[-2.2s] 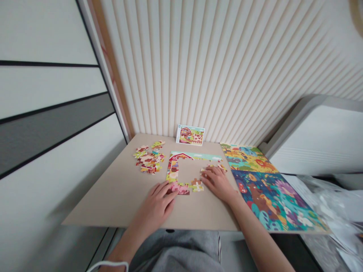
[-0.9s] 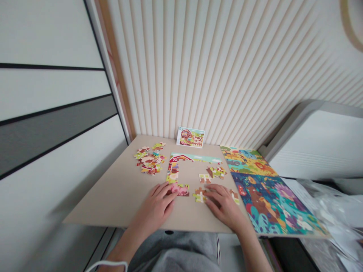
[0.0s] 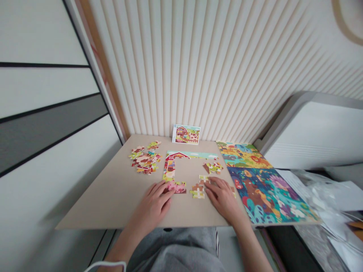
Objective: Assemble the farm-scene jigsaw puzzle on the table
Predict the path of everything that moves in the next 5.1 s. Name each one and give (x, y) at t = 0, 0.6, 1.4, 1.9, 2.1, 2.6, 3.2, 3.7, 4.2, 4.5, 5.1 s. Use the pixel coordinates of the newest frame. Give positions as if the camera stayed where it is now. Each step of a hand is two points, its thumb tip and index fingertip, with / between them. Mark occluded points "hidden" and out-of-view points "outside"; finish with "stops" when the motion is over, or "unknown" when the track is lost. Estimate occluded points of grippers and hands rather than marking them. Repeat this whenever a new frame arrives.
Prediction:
brown and green puzzle piece with fence end: (197, 191) (198, 194) (198, 194) (201, 195) (209, 193) (214, 192) (214, 192) (213, 192) (213, 192) (213, 192) (207, 195)
white fence corner puzzle piece: (232, 192) (227, 190) (220, 188) (226, 189) (226, 190) (226, 191) (225, 191) (224, 192) (222, 191) hidden hidden
left hand: (169, 199)/(177, 190) (169, 200)/(177, 190) (171, 201)/(181, 192) (205, 218)/(206, 206) (216, 224)/(215, 204) (222, 229)/(217, 201) (220, 227)/(216, 203) (219, 227)/(216, 203) (220, 226)/(216, 203) (219, 226)/(216, 203) (218, 225)/(211, 205)
right hand: (210, 190)/(204, 184) (234, 199)/(231, 192) (215, 194)/(209, 188) (228, 193)/(224, 184) (231, 195)/(226, 186) (228, 199)/(220, 193) (229, 199)/(221, 197) (227, 200)/(220, 195) (224, 200)/(216, 194) (226, 197)/(218, 189) (206, 183)/(205, 178)

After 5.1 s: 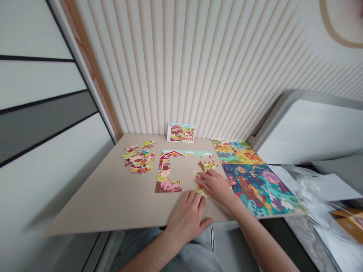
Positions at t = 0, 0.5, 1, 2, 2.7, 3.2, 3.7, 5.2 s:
brown and green puzzle piece with fence end: (202, 192) (204, 196) (195, 188) (194, 185) (194, 184) (196, 185) stops
white fence puzzle piece: (198, 176) (198, 178) (209, 183) (212, 186) (209, 185) stops
left hand: (213, 221)/(206, 202) (208, 217)/(203, 208) (203, 207)/(199, 195) (221, 221)/(216, 196) (208, 213)/(203, 193) (209, 216)/(204, 196) stops
right hand: (201, 181)/(200, 176) (202, 183)/(199, 183) (209, 188)/(207, 188) (226, 191)/(218, 186) (216, 191)/(209, 186) (215, 192)/(208, 189) (214, 191)/(208, 189) (209, 168)/(208, 169)

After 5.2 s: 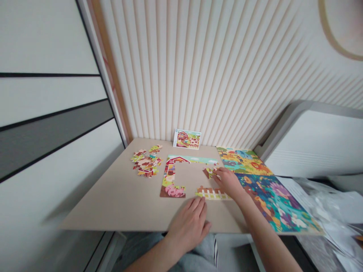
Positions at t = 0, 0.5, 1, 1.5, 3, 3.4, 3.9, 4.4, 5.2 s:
brown dirt path puzzle piece: (207, 173) (206, 172) (189, 191) (188, 193) (189, 193) stops
left hand: (212, 224)/(209, 204) (207, 225)/(209, 212) (181, 199)/(185, 191) (181, 200)/(186, 192) (181, 200)/(185, 192) (176, 196)/(180, 188) (176, 195)/(176, 187) stops
right hand: (213, 176)/(212, 176) (203, 175)/(201, 167) (192, 195)/(186, 190) (193, 200)/(186, 192) (201, 199)/(197, 198) (211, 196)/(205, 189) (224, 194)/(220, 193) (214, 177)/(215, 170) (220, 166)/(219, 161)

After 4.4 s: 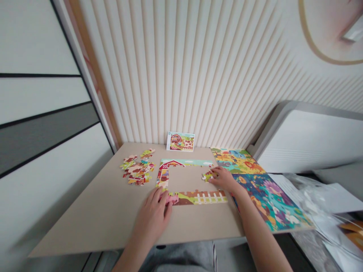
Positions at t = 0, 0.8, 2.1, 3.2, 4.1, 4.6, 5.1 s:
green patterned puzzle piece: (208, 177) (211, 170) stops
cow-patterned puzzle piece: (207, 179) (207, 179) (207, 179) (207, 179) (206, 181) (214, 175) (212, 174)
right hand: (210, 179)/(210, 172) (215, 168)/(214, 162) (211, 170)/(213, 166) (211, 170)/(209, 168) (211, 188)/(209, 181) (216, 176)/(216, 171) (214, 175)/(214, 173)

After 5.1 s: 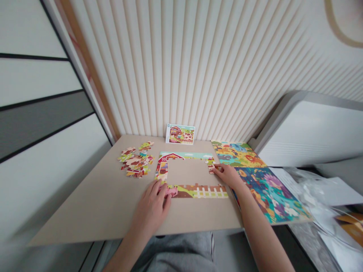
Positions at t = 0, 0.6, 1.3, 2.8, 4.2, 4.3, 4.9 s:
cow-patterned puzzle piece: (213, 168) (213, 168) (212, 167) hidden (216, 176) stops
left hand: (169, 195)/(169, 186) (169, 195)/(170, 186) (169, 195)/(169, 186) (179, 211)/(186, 204) (181, 214)/(186, 200) stops

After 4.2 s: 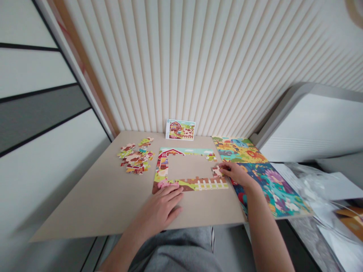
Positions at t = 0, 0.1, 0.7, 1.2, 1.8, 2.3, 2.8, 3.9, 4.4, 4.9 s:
pale pink and maroon puzzle piece: hidden hidden hidden (134, 160) (134, 160) (134, 160) (134, 160) (128, 160) (126, 159) (120, 165)
left hand: (182, 210)/(187, 196) (181, 210)/(187, 196) (181, 209)/(187, 196) (180, 209)/(186, 199) (180, 208)/(185, 202) (181, 208)/(184, 202) (181, 208)/(184, 200) (131, 163)/(131, 155) (123, 156)/(127, 151) (120, 156)/(124, 153)

